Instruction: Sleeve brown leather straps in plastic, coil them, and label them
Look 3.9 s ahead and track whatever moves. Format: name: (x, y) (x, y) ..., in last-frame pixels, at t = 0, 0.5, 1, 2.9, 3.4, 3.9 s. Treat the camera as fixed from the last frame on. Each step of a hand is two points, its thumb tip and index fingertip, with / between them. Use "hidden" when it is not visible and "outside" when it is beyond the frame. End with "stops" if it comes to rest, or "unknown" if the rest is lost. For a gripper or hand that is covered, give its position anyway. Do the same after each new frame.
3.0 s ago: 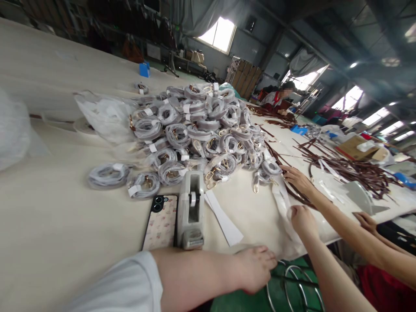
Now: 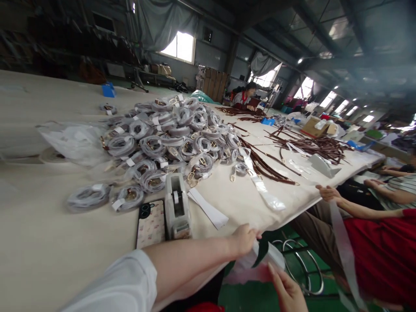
clear plastic sleeve: (257, 269) (263, 277) (270, 288) hidden hidden outside
brown leather strap: hidden hidden hidden (267, 175) (275, 196) (294, 246)

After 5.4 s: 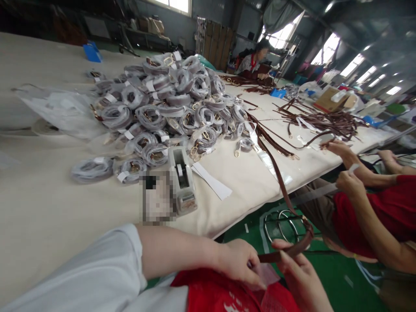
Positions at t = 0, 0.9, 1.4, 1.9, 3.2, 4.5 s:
clear plastic sleeve: (267, 275) (261, 266) (266, 258) (262, 269) (260, 256) (262, 259)
brown leather strap: (294, 214) (311, 220) (290, 218) (292, 215) (280, 214) (289, 213)
left hand: (267, 298)/(259, 285) (259, 276)/(251, 268) (268, 273)/(261, 271) (266, 280)/(257, 277) (267, 275)/(258, 267) (266, 278)/(257, 268)

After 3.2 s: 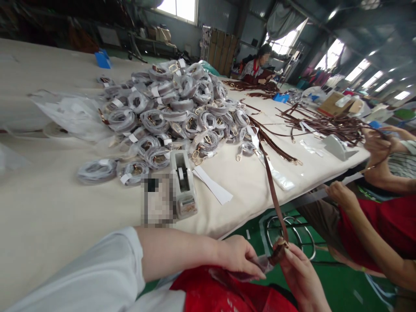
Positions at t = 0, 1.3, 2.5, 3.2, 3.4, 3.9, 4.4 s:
clear plastic sleeve: (260, 264) (262, 267) (262, 266) (262, 261) (258, 261) (259, 255) (261, 254)
brown leather strap: (281, 221) (291, 220) (287, 217) (282, 221) (274, 220) (278, 209) (283, 213)
left hand: (267, 284)/(258, 276) (265, 288)/(257, 277) (263, 285)/(255, 275) (264, 280)/(257, 270) (265, 282)/(257, 271) (266, 269)/(255, 266) (268, 266)/(261, 262)
right hand: (285, 252)/(285, 245) (297, 262)/(297, 254) (293, 257)/(295, 251) (284, 258)/(286, 256) (276, 260)/(279, 257) (278, 231)/(272, 229) (286, 242)/(280, 240)

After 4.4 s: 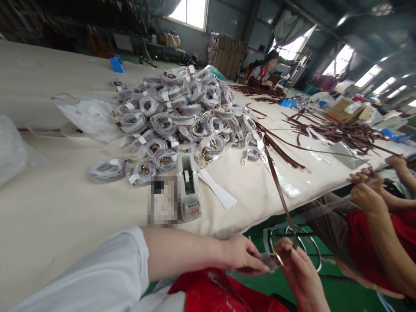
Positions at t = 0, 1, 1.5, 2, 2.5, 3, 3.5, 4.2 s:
clear plastic sleeve: (265, 263) (256, 275) (255, 271) (255, 268) (255, 263) (260, 267) (270, 277) (277, 273)
brown leather strap: (289, 221) (290, 231) (314, 215) (304, 228) (279, 250) (275, 266) (305, 274) (311, 270)
left hand: (272, 276)/(265, 272) (274, 278)/(266, 273) (264, 261)/(261, 261) (267, 257)/(262, 264) (263, 252)/(259, 265) (263, 256)/(262, 265) (266, 266)/(262, 272) (278, 259)/(273, 268)
right hand: (291, 252)/(286, 250) (279, 258)/(277, 251) unknown

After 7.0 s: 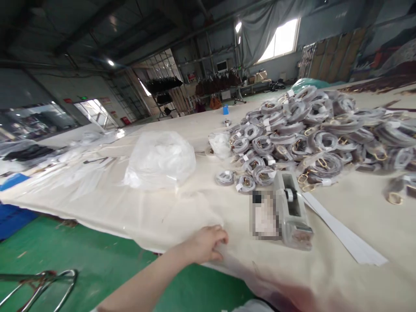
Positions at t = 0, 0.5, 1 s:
large translucent plastic bag: (160, 160) (158, 158) (188, 165)
left hand: (218, 265)/(226, 251) (196, 149)/(196, 149) outside

